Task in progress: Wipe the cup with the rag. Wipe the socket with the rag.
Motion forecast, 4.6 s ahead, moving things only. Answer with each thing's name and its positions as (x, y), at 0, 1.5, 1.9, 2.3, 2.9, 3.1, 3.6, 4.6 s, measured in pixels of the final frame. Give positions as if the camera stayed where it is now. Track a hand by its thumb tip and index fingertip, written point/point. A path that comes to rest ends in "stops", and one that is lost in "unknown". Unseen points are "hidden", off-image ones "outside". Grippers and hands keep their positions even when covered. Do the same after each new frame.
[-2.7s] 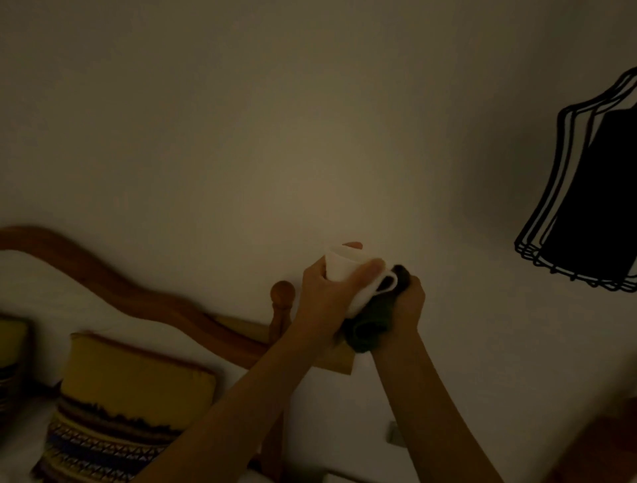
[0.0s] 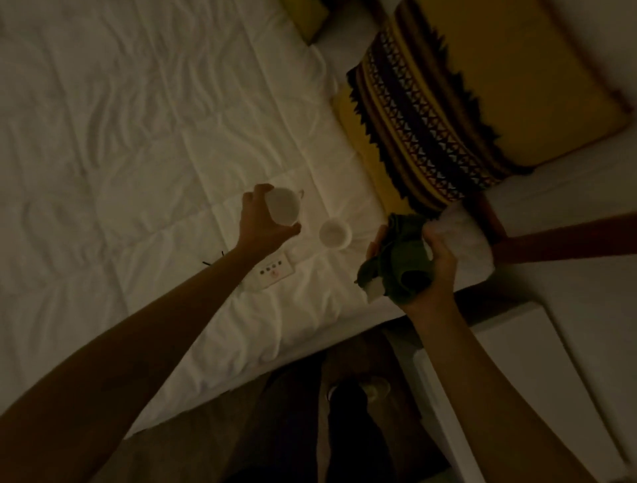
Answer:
white ceramic cup: (283, 206) (298, 238) (298, 238) hidden hidden hidden hidden hidden
dark green rag: (400, 259) (383, 275) (504, 263) outside hidden hidden hidden hidden
white rectangular socket: (272, 270) (300, 301) (467, 230) outside hidden hidden hidden hidden
left hand: (302, 228)/(271, 191) (325, 288)/(306, 286) (488, 210)/(494, 221) outside unknown
right hand: (419, 225)/(396, 218) (393, 249)/(381, 241) (506, 242)/(545, 203) unknown

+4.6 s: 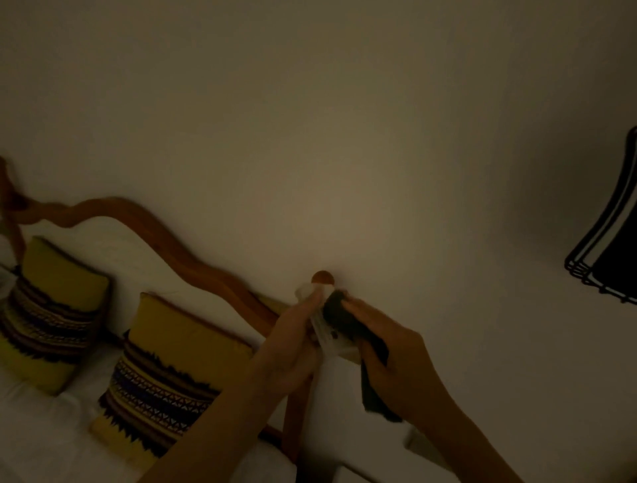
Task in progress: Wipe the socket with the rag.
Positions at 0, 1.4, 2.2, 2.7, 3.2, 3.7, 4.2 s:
dark green rag: (363, 344) (372, 381) (382, 352) (369, 393) (362, 368) (347, 368) (293, 368)
white rectangular socket: (326, 323) (324, 321) (339, 352) (321, 345) (320, 342) (311, 346) (260, 374)
left hand: (319, 289)/(343, 294) (338, 321)/(334, 304) (347, 349)/(340, 342) (328, 338)/(318, 333) (322, 339)/(328, 334) (312, 344)/(322, 339) (264, 370)/(269, 364)
right hand: (354, 334)/(349, 296) (359, 343)/(350, 319) (379, 324)/(378, 301) (364, 365)/(360, 354) (360, 343)/(367, 318) (341, 344)/(340, 321) (286, 345)/(280, 331)

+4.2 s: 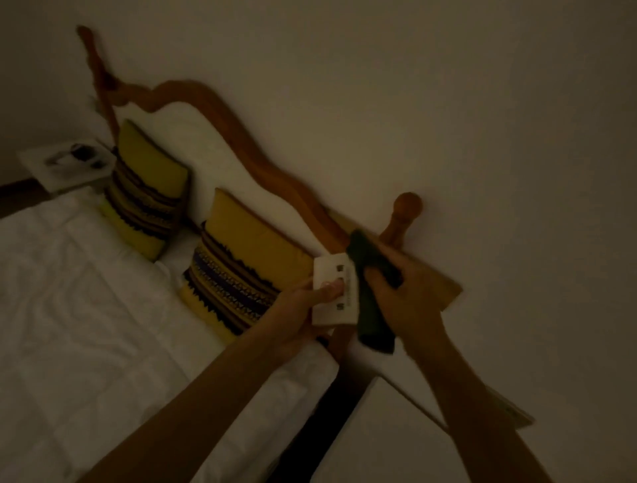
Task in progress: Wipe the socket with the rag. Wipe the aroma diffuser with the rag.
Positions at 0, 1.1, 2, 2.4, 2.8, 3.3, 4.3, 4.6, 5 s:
dark green rag: (372, 293) (213, 402) (165, 408) (168, 424) (167, 394) (240, 306) (554, 317) (575, 306) (571, 288)
white rectangular socket: (334, 290) (105, 442) (122, 434) (122, 434) (122, 434) hidden hidden hidden hidden
glass reed diffuser with white flower: hidden outside outside outside (75, 424) (199, 283) (559, 261) (581, 240) (565, 200)
left hand: (340, 287)/(343, 281) (116, 453)/(115, 452) (133, 475)/outside outside (98, 431)/(85, 422) (218, 290)/(219, 279) (567, 267)/(538, 245) (594, 247)/(570, 217) (548, 180)/(561, 179)
right hand: (367, 267)/(363, 250) (207, 388)/(207, 370) (162, 396)/(156, 378) (163, 411)/(159, 393) (164, 381)/(161, 359) (240, 294)/(245, 270) (573, 274)/(570, 243) (604, 266)/outside (601, 242)/(632, 203)

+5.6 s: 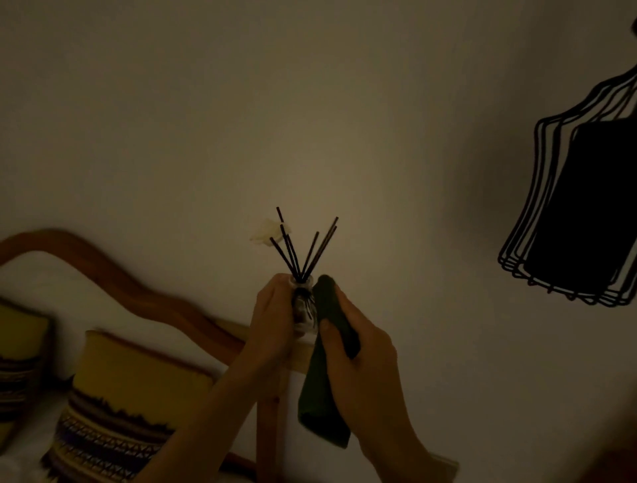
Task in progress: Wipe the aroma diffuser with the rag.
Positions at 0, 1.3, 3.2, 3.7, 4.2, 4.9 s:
dark green rag: (325, 364) (329, 391) (297, 400) (272, 419) (251, 435) outside
glass reed diffuser with white flower: (303, 296) (308, 307) (283, 309) (294, 321) (190, 393) outside
left hand: (288, 283)/(305, 289) (330, 299)/(319, 297) (277, 296)/(285, 289) (289, 310)/(299, 301) (190, 379)/(198, 384) outside
right hand: (323, 321)/(335, 283) (336, 342)/(347, 315) (301, 359)/(294, 357) unknown

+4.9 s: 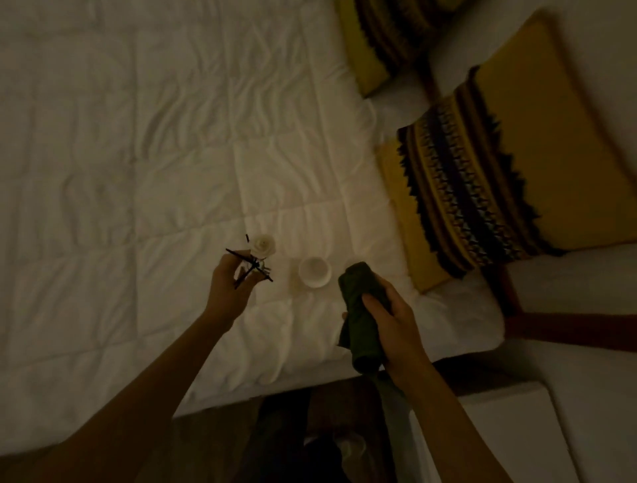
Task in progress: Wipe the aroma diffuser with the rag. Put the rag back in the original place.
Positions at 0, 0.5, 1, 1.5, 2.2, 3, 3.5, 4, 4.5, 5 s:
dark green rag: (361, 317) (333, 308) (339, 286) (280, 363) outside hidden hidden hidden hidden hidden
glass reed diffuser with white flower: (253, 266) (262, 288) stops
left hand: (261, 273)/(256, 260) (265, 292)/(261, 281) (273, 297)/(244, 274) (280, 330)/(278, 309) outside unknown
right hand: (361, 296)/(362, 274) (333, 292)/(334, 275) (338, 264)/(342, 244) (285, 314)/(277, 282) outside unknown

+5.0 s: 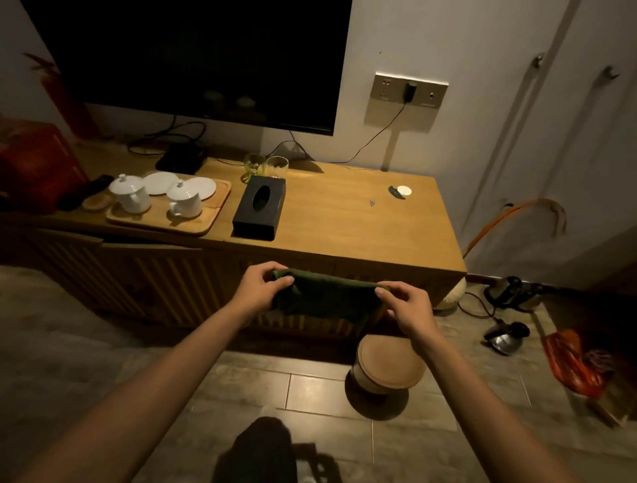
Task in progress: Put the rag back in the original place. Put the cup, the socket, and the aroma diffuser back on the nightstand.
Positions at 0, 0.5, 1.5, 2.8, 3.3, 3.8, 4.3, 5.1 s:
dark green rag: (326, 297) (334, 233) (331, 220) hidden hidden hidden hidden hidden
left hand: (290, 277)/(292, 273) (314, 217)/(307, 218) (303, 197)/(296, 182) outside unknown
right hand: (380, 289)/(378, 282) (372, 227)/(371, 228) (341, 188)/(344, 187) outside unknown

